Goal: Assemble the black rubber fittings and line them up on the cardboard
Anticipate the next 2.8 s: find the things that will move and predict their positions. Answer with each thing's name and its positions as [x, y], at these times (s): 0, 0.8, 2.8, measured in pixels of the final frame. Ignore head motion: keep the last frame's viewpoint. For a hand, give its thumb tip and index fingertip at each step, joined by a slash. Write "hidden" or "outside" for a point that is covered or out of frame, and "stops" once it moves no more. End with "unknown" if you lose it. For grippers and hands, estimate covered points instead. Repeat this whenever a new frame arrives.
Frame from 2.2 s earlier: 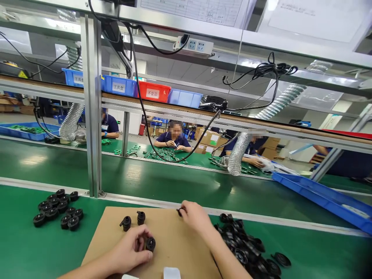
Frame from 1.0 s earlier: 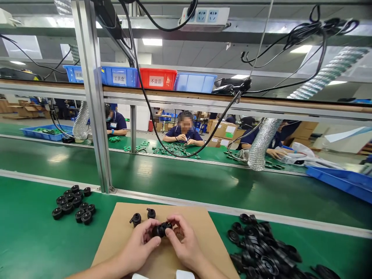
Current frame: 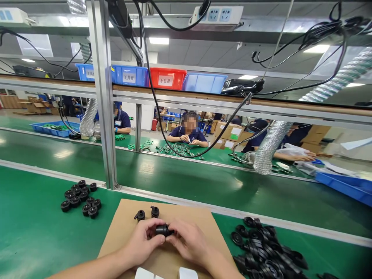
black round fitting body: [160, 231] [160, 230] [168, 233]
left hand: [166, 239]/[167, 225] [166, 237]/[167, 224] [163, 237]/[164, 218]

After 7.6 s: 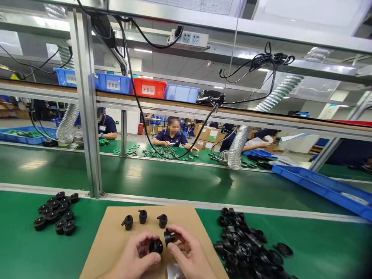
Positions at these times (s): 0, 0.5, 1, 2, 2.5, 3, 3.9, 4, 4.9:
black fitting cap with spout: [169, 237] [165, 245] [164, 248] [163, 249] [164, 250] [165, 249] [164, 247] stops
right hand: [169, 242]/[165, 228] [167, 257]/[162, 237] [169, 258]/[161, 253] [169, 256]/[161, 254] [168, 261]/[159, 249] [165, 255]/[164, 255] [165, 255]/[160, 247] [167, 253]/[159, 249] [167, 257]/[162, 241]

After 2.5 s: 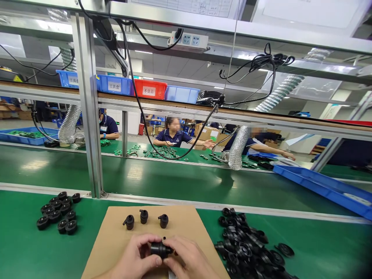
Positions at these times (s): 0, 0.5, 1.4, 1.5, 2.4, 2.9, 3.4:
right hand: [169, 261]/[160, 249] [166, 255]/[165, 255] [166, 255]/[161, 246] [168, 253]/[160, 249] [168, 256]/[163, 240] [169, 254]/[162, 246] [167, 258]/[163, 243]

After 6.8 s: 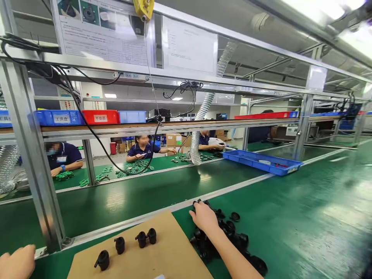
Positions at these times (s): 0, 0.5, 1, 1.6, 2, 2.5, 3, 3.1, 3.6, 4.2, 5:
black round fitting body: hidden [110, 274] outside [135, 276] stops
black fitting cap with spout: hidden hidden [186, 221] [183, 223] [152, 248] [145, 267] [144, 270] [145, 273] [145, 270] stops
right hand: [192, 211]/[194, 209] [185, 216]/[189, 216] [185, 209]/[188, 218] [180, 223]/[182, 222] [151, 254]/[148, 243] outside/[139, 266] [147, 276]/[137, 268] [147, 276]/[137, 268] outside/[138, 266] outside/[138, 270] [146, 276]/[146, 276]

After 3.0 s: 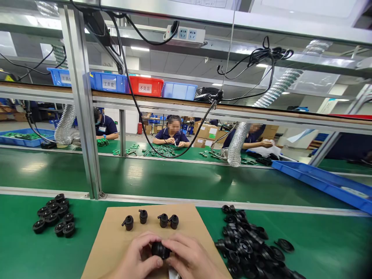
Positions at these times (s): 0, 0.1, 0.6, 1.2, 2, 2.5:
right hand: [169, 258]/[159, 246] [168, 258]/[159, 246] [168, 263]/[159, 243] [166, 260]/[160, 248] [167, 257]/[166, 257] [172, 258]/[163, 250]

